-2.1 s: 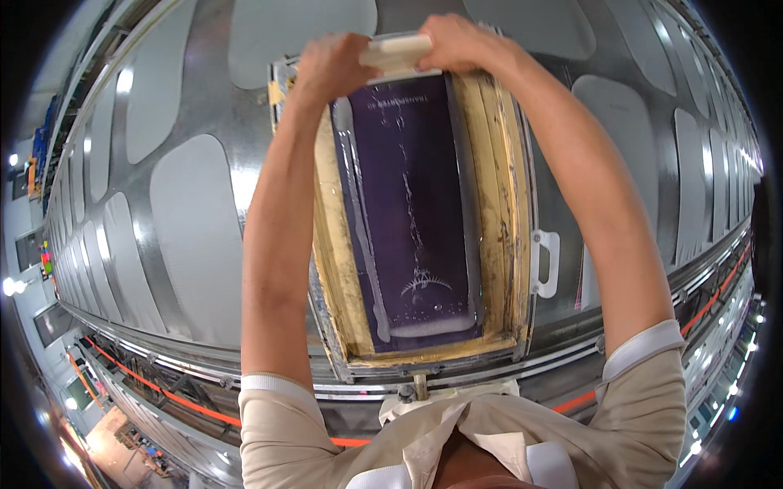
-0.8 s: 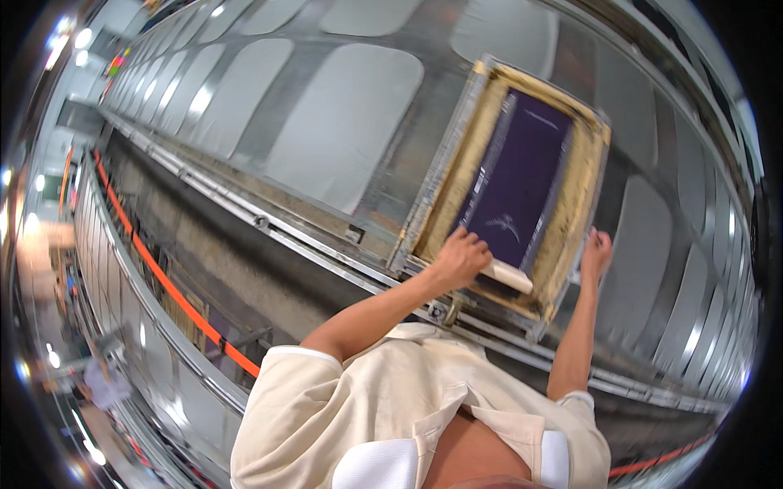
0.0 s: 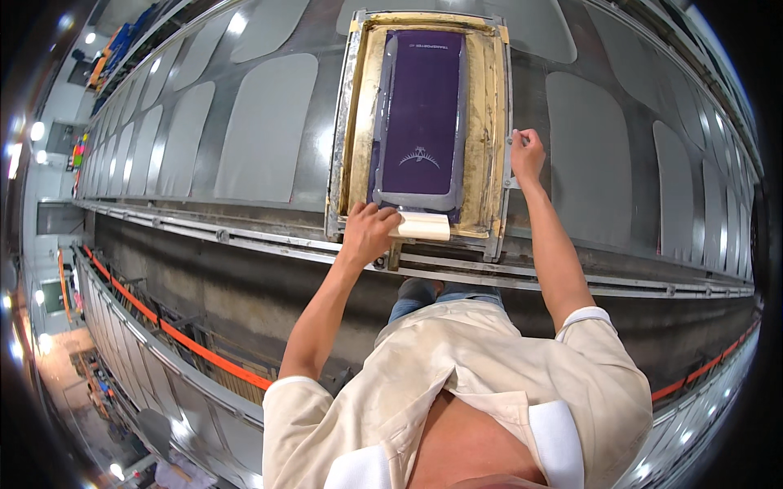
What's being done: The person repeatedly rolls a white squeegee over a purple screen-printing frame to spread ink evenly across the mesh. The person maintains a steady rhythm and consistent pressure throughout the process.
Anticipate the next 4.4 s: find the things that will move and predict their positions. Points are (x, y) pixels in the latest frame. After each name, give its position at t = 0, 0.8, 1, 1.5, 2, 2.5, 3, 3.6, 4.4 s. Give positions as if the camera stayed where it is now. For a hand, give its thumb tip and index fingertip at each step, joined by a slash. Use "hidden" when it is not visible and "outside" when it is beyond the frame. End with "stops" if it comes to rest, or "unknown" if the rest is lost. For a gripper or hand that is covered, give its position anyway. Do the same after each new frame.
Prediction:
white squeegee: (414, 225) (440, 48) (441, 34) (433, 119) (432, 150) (441, 33) (434, 100) (428, 206) (265, 194)
screen-printing frame with purple mesh: (421, 122) (428, 132) (428, 132) (428, 132) (428, 132) (428, 132) (428, 132) (432, 131) (295, 119)
left hand: (385, 231)/(399, 218) (422, 56)/(421, 48) (425, 43)/(424, 32) (415, 126)/(414, 115) (415, 154)/(414, 142) (427, 42)/(426, 31) (418, 108)/(417, 97) (401, 216)/(406, 202) (249, 205)/(254, 190)
right hand: (514, 129)/(518, 137) (456, 52)/(458, 42) (452, 42)/(454, 36) (449, 129)/(452, 122) (451, 158)/(454, 150) (455, 44)/(458, 39) (451, 111)/(453, 102) (520, 132)/(530, 133) (358, 115)/(366, 116)

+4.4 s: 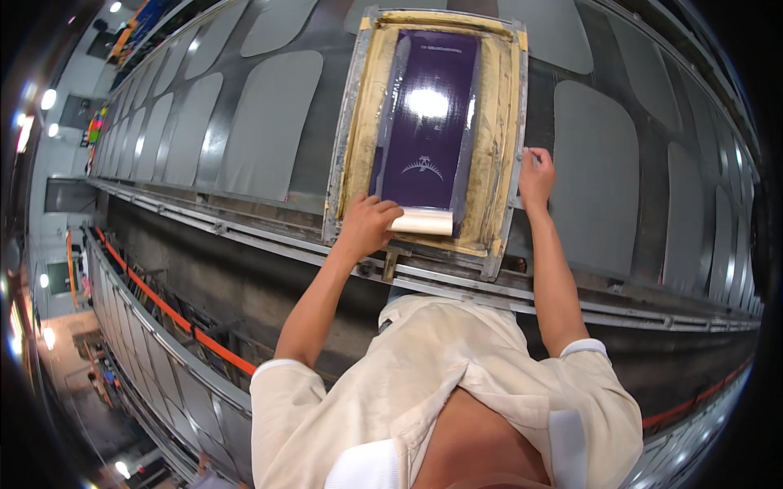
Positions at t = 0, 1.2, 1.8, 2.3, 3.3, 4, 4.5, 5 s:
white squeegee: (416, 221) (454, 37) (429, 213) (450, 53) (429, 213) (411, 209) (264, 197) (280, 150)
screen-printing frame with purple mesh: (429, 128) (437, 132) (437, 132) (437, 132) (437, 132) (424, 118) (297, 117) (293, 117)
left hand: (388, 230)/(401, 214) (442, 46)/(440, 35) (410, 211)/(413, 205) (435, 61)/(434, 48) (408, 214)/(412, 204) (384, 215)/(389, 203) (249, 208)/(253, 192) (263, 161)/(270, 143)
right hand: (526, 150)/(528, 152) (469, 47)/(471, 41) (449, 222)/(451, 214) (465, 63)/(468, 55) (441, 225)/(448, 210) (532, 134)/(534, 143) (368, 118)/(376, 126) (372, 145)/(388, 140)

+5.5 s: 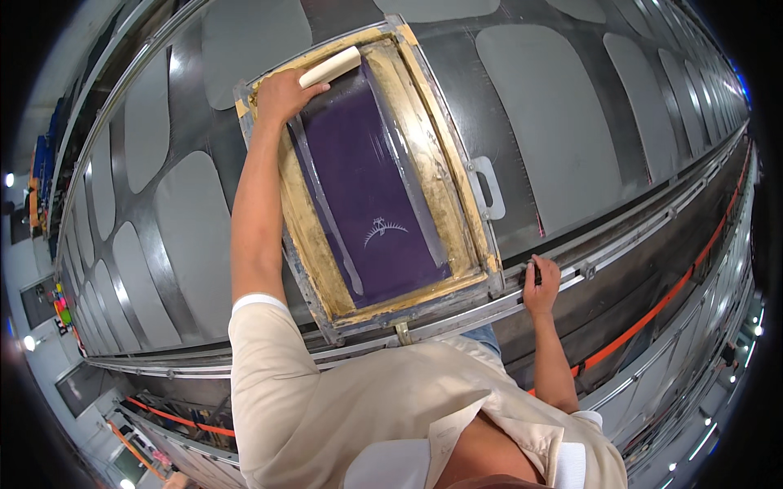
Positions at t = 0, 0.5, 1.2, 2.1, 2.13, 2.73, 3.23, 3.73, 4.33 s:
white squeegee: (323, 72) (349, 200) (293, 107) (332, 267) (343, 268) (427, 239) (404, 143) (329, 91) (343, 109)
left hand: (318, 87)/(305, 84) (339, 222)/(330, 215) (306, 129)/(288, 132) (347, 284)/(337, 289) (354, 283)/(344, 286) (405, 228)/(424, 228) (381, 129)/(400, 130) (317, 115)/(315, 106) (331, 124)/(328, 113)
right hand: (531, 266)/(534, 256) (528, 263)/(530, 255) (525, 268)/(525, 260) (521, 264)/(522, 258) (521, 263)/(521, 257) (523, 264)/(524, 257) (538, 253)/(536, 248) (357, 86)/(352, 64) (373, 108)/(371, 98)

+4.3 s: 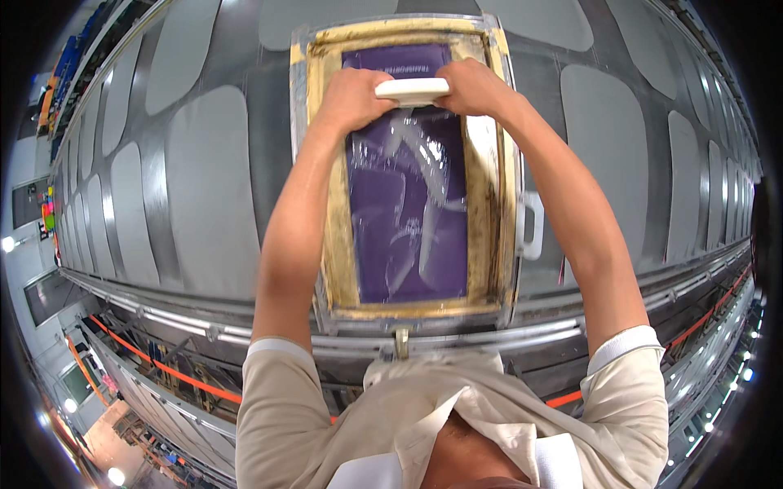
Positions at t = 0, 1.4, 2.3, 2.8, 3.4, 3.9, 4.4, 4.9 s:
white squeegee: (411, 90) (406, 61) (436, 273) (264, 268) (255, 294) (226, 102) (225, 74) (244, 270)
screen-printing frame with purple mesh: (407, 174) (407, 174) (416, 162) (268, 168) (251, 179) (237, 186) stops
left hand: (394, 103)/(393, 90) (389, 76)/(386, 60) (407, 279)/(408, 265) (251, 275)/(250, 269) (237, 299)/(237, 286) (208, 117)/(209, 107) (213, 95)/(213, 84) (230, 270)/(227, 265)
right hand: (442, 101)/(443, 90) (436, 75)/(435, 62) (539, 170)/(541, 171) (368, 161)/(376, 160) (332, 171)/(344, 173) (237, 108)/(246, 82) (241, 83)/(249, 70) (267, 270)/(263, 263)

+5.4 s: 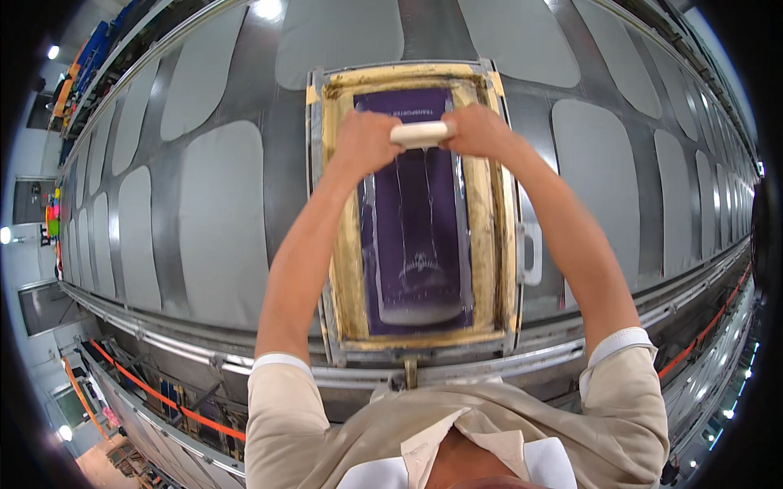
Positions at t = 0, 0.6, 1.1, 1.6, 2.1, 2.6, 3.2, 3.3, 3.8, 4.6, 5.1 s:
white squeegee: (417, 133) (415, 103) (432, 306) (440, 309) (257, 305) (255, 330) (236, 134) (234, 118) (237, 163) (235, 145) (242, 120)
screen-printing frame with purple mesh: (414, 208) (414, 208) (414, 208) (423, 194) (268, 202) (258, 212) (249, 220) stops
left hand: (400, 151)/(394, 140) (400, 122)/(393, 105) (406, 312)/(410, 304) (406, 321)/(411, 308) (247, 310)/(247, 304) (237, 334)/(238, 325) (221, 143)/(219, 137) (221, 133)/(219, 124) (224, 178)/(224, 164) (222, 162)/(220, 151) (230, 136)/(229, 122)
right hand: (444, 148)/(448, 136) (441, 121)/(444, 110) (452, 308)/(456, 290) (536, 200)/(539, 204) (354, 203)/(363, 205) (334, 211)/(344, 215) (274, 171)/(287, 148) (240, 132)/(249, 105) (255, 170)/(258, 160) (250, 154)/(254, 141) (257, 131)/(263, 116)

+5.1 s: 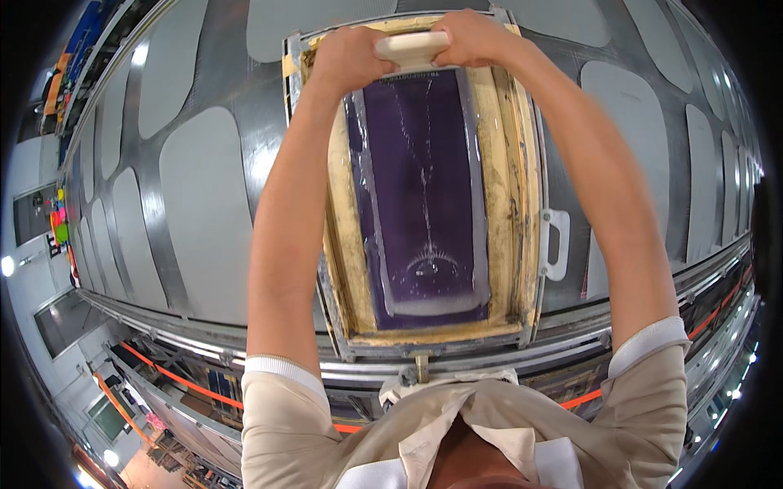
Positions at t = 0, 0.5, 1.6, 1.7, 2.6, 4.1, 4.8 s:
white squeegee: (412, 48) (445, 299) (239, 305) (232, 313) (201, 145) (198, 153) (208, 170)
screen-printing frame with purple mesh: (418, 186) (418, 186) (223, 206) (215, 204) (229, 213) stops
left hand: (395, 67)/(387, 48) (421, 301)/(423, 296) (233, 315)/(227, 309) (223, 321)/(219, 315) (187, 162)/(188, 153) (191, 173)/(183, 162) (200, 185)/(194, 172)
right hand: (439, 67)/(438, 49) (463, 306)/(467, 283) (303, 202)/(314, 200) (285, 206)/(296, 207) (216, 165)/(224, 134) (217, 160)/(218, 146) (224, 176)/(225, 163)

